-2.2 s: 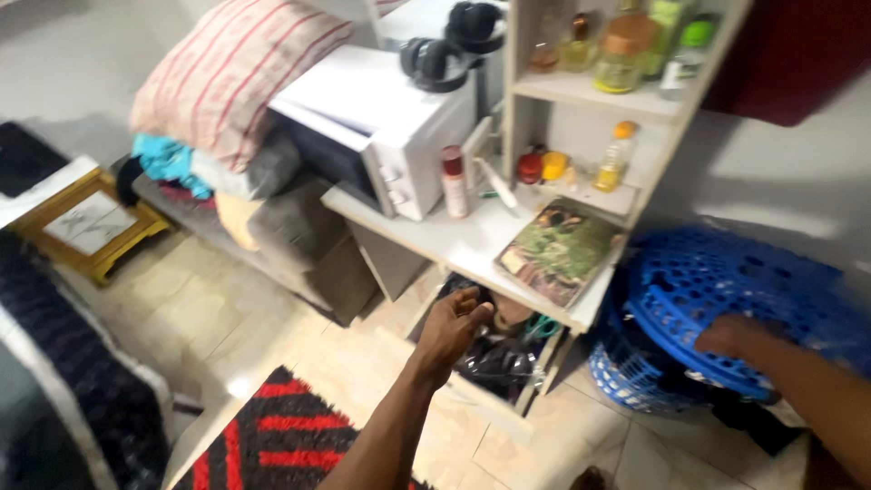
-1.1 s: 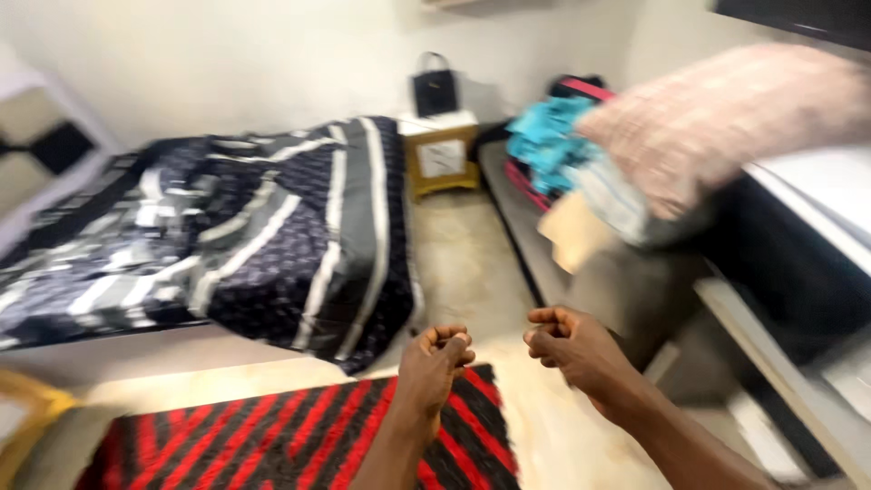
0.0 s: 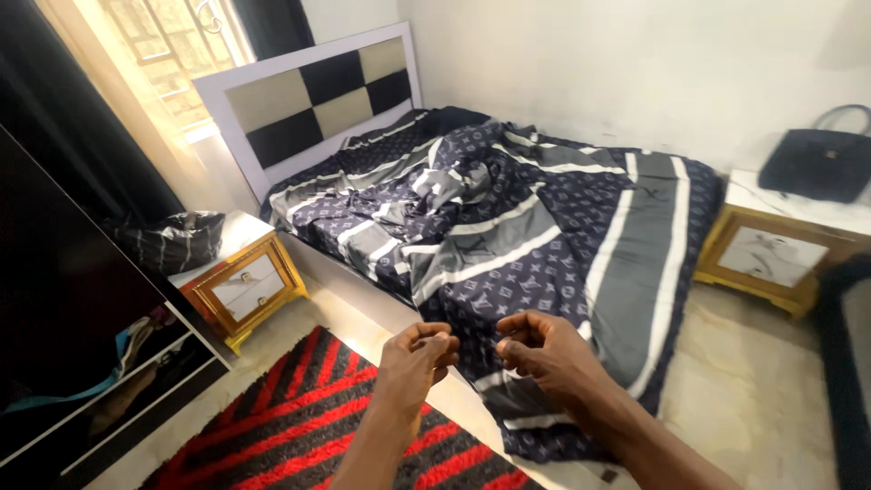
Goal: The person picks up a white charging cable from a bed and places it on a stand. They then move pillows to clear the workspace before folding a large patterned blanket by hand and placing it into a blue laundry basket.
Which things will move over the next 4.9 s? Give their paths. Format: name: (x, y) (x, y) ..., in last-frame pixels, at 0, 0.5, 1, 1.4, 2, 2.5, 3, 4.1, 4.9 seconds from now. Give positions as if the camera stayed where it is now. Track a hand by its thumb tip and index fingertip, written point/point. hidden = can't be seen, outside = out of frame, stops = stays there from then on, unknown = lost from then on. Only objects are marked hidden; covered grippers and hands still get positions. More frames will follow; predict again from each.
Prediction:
white charging cable: hidden hidden (422, 160) (422, 160) (422, 160) (422, 160) (422, 160) (414, 150) (364, 119)
left hand: (445, 335)/(451, 331) (396, 220)/(400, 223) (344, 154)/(348, 158) (318, 139)/(322, 144) (311, 130)/(314, 132) (332, 132)/(334, 133) (372, 149)/(374, 151) (392, 167)/(392, 172) (348, 113)/(350, 117)
right hand: (497, 345)/(498, 333) (420, 222)/(420, 221) (365, 151)/(365, 153) (331, 135)/(334, 137) (325, 134)/(328, 135) (349, 139)/(354, 141) (387, 154)/(392, 156) (395, 165)/(399, 165) (368, 147)/(371, 147)

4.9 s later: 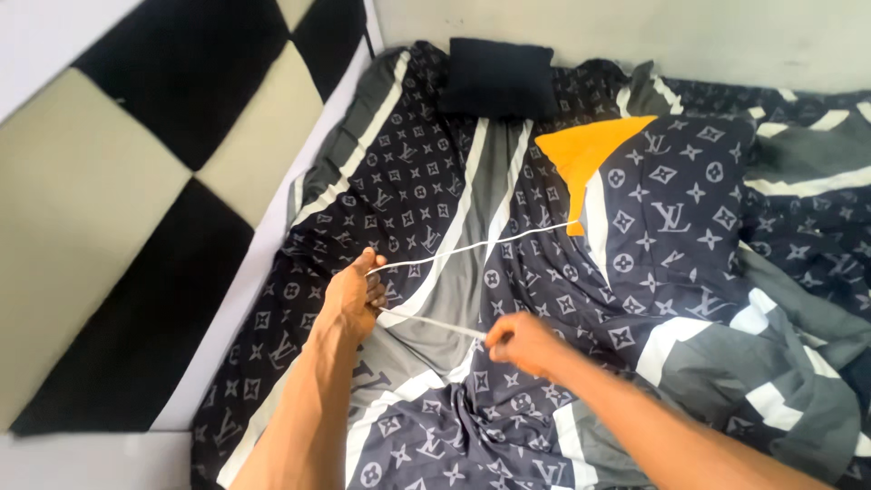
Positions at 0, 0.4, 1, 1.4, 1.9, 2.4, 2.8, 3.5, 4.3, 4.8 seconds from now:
white charging cable: (433, 260) (393, 271) outside hidden hidden hidden hidden hidden hidden hidden
left hand: (368, 248)/(381, 263) (318, 274)/(330, 266) outside outside unknown
right hand: (492, 357)/(489, 346) (451, 308)/(451, 253) outside outside unknown

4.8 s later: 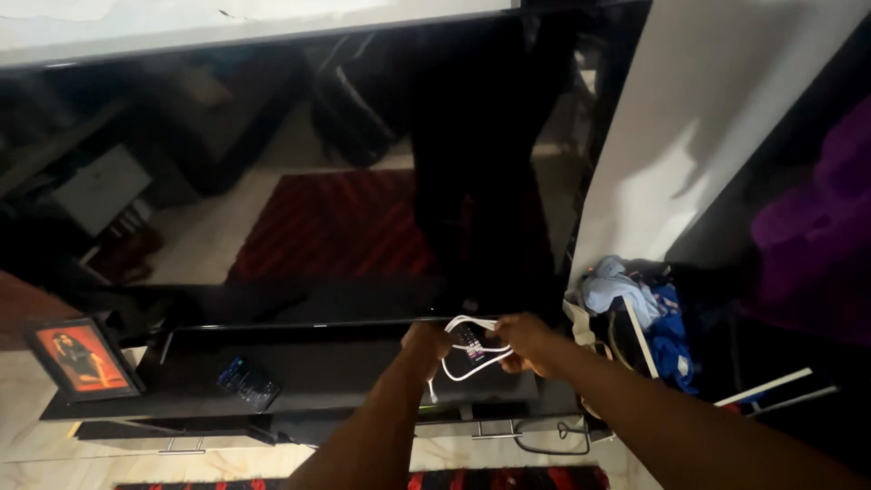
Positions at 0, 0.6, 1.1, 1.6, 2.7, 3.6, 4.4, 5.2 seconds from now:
white charging cable: (471, 346) (450, 415) (499, 443) (487, 406) hidden hidden hidden hidden
left hand: (448, 340)/(442, 338) (430, 415)/(421, 410) (435, 440)/(438, 437) (471, 452)/(472, 447) unknown
right hand: (497, 331)/(491, 336) (481, 402)/(474, 396) (523, 437)/(530, 431) (567, 474)/(567, 461) unknown

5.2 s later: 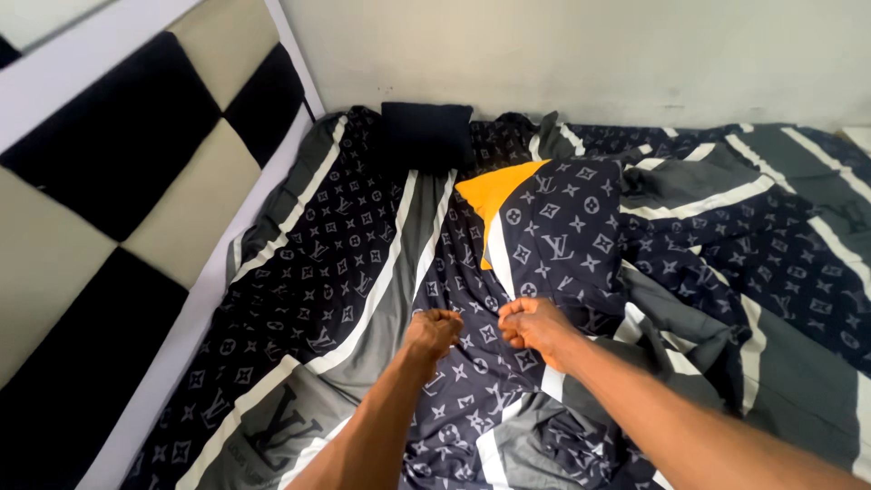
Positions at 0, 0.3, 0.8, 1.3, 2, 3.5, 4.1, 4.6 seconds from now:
yellow cushion: (490, 192) (490, 192) (490, 192) (490, 192) (531, 225) (494, 302) (565, 416) (764, 452)
navy and grey patterned pillow: (561, 234) (561, 234) (556, 235) (644, 338) (698, 368) stops
left hand: (461, 322)/(461, 323) (466, 298)/(462, 295) (477, 290)/(475, 291) (493, 282)/(488, 285) (495, 269)/(487, 266) (454, 317)/(466, 325) (426, 348)/(466, 338) (510, 443)/(555, 422)
right hand: (503, 321)/(502, 319) (506, 286)/(507, 278) (576, 293)/(598, 289) (721, 446)/(727, 459) outside (663, 476)/outside (739, 457)/(659, 449) outside

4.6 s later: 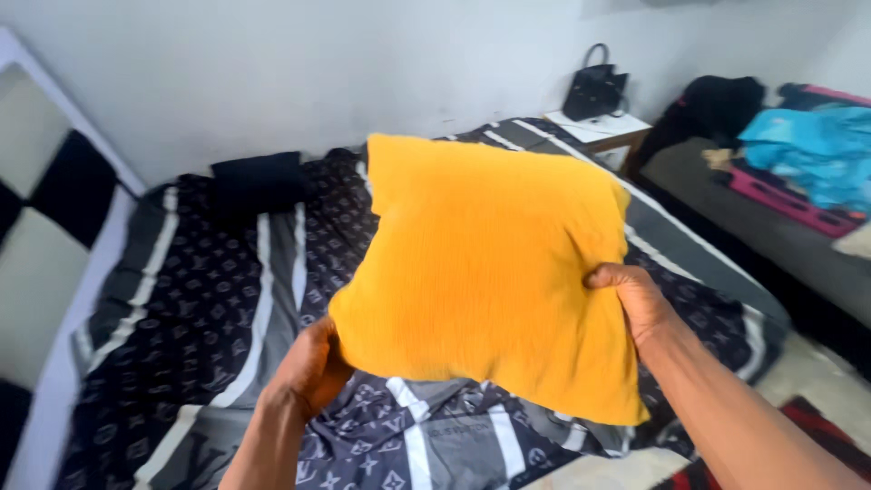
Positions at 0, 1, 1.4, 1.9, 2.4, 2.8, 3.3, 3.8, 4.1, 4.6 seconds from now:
yellow cushion: (493, 272) outside outside outside outside outside outside outside (831, 89) (743, 78)
left hand: (353, 316)/(382, 303) (759, 342)/(748, 353) outside outside outside outside outside (862, 85)/(845, 101) (809, 58)/(797, 76) (725, 54)/(723, 68)
right hand: (592, 280)/(561, 256) outside outside outside outside outside outside outside outside/(869, 50) (788, 45)/(775, 54)

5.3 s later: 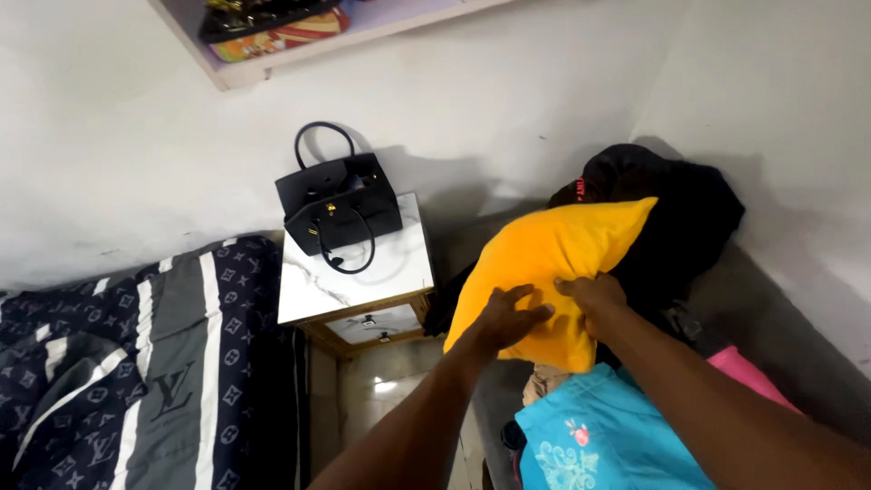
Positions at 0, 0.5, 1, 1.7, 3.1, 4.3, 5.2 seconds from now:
yellow cushion: (544, 279) (576, 257) (566, 280) (566, 280) hidden hidden hidden
left hand: (553, 311)/(532, 290) (599, 294)/(581, 268) (527, 329)/(526, 310) outside unknown
right hand: (557, 279)/(566, 273) (591, 274)/(604, 276) (551, 295)/(546, 304) outside unknown

